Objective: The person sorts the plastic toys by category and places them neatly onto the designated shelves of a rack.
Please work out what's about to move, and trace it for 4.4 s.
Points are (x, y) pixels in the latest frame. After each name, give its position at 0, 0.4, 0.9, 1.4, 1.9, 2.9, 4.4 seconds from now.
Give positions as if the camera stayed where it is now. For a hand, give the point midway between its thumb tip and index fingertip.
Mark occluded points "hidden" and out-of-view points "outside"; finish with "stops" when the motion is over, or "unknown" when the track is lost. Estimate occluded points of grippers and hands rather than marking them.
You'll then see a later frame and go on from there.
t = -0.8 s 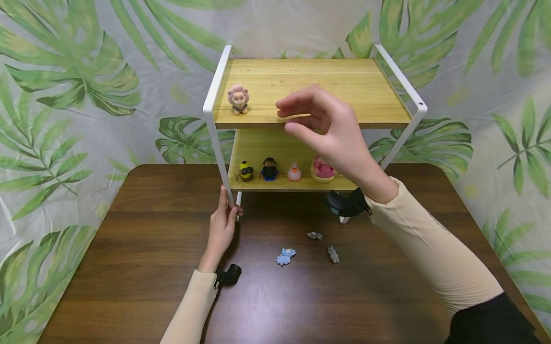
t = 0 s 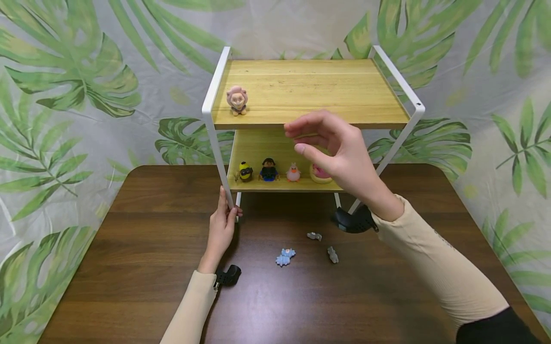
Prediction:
right hand: (297, 139) (298, 152) (299, 166) (296, 180) (295, 196) (294, 225) (291, 252)

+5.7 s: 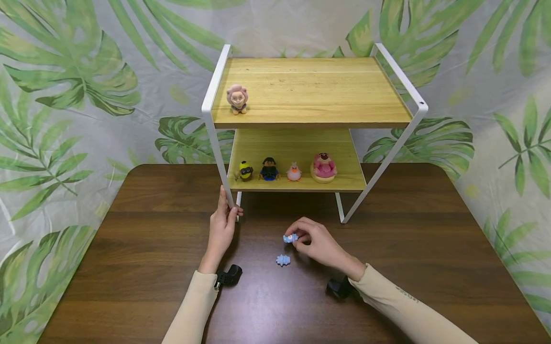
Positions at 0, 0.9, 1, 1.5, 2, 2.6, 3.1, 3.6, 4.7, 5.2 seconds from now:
small light blue figurine: (291, 238) (293, 230) (293, 230) (295, 227) (296, 225) (297, 223) (299, 219) (300, 212) (299, 198) (299, 190)
right hand: (293, 239) (293, 230) (293, 229) (294, 225) (296, 224) (296, 222) (299, 218) (301, 211) (299, 199) (301, 192)

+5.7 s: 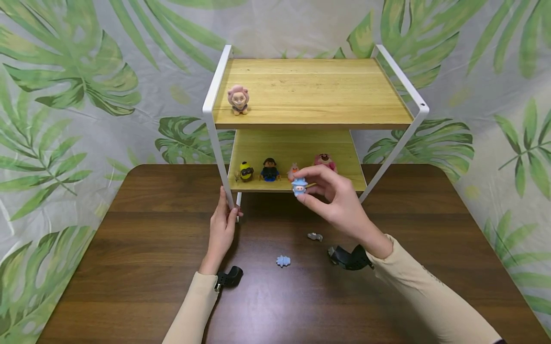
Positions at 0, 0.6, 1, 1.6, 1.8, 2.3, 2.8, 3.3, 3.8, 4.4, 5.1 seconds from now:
small light blue figurine: (300, 187) (299, 181) (298, 177) (298, 169) (298, 167) (297, 162) (296, 158) (296, 153) (293, 146) (290, 135) (286, 122)
right hand: (300, 188) (300, 183) (300, 179) (300, 171) (299, 169) (298, 165) (297, 160) (297, 155) (294, 148) (291, 136) (287, 122)

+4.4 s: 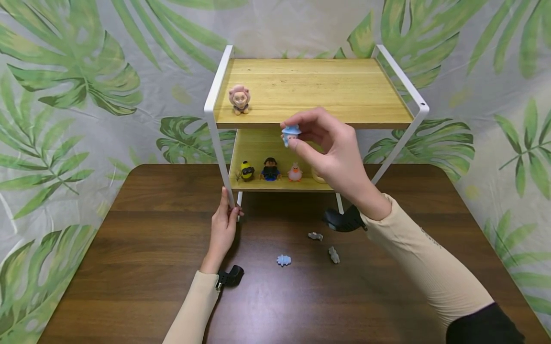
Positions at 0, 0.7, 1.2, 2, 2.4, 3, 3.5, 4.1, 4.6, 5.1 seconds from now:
small light blue figurine: (291, 135) (287, 122) (284, 113) (277, 100) (276, 99) stops
right hand: (292, 135) (288, 122) (284, 112) (277, 100) (274, 98) (274, 98) (274, 99) (286, 96) (310, 98) (329, 106)

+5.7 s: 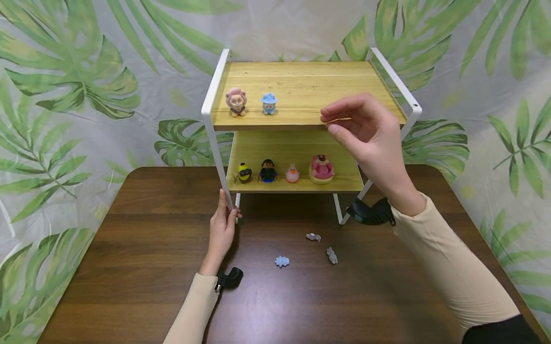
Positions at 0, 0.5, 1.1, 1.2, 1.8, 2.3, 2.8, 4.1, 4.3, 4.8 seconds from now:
right hand: (333, 120) (334, 137) (329, 154) (327, 158) (320, 183) (311, 199) (303, 212) (290, 241) (290, 246) (285, 253)

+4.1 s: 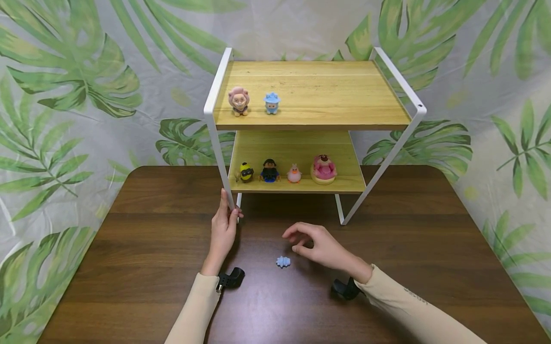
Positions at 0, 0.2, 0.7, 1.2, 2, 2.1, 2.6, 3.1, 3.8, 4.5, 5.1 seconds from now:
small light blue figurine: (283, 261) (283, 261) (283, 261) (282, 261) (283, 260) (283, 259) (285, 249) (288, 242) (292, 233) (296, 225) (301, 217)
right hand: (292, 242) (291, 246) (287, 254) (283, 260) (281, 261) (281, 259) (285, 248) (289, 240) (292, 232) (298, 222) (303, 215)

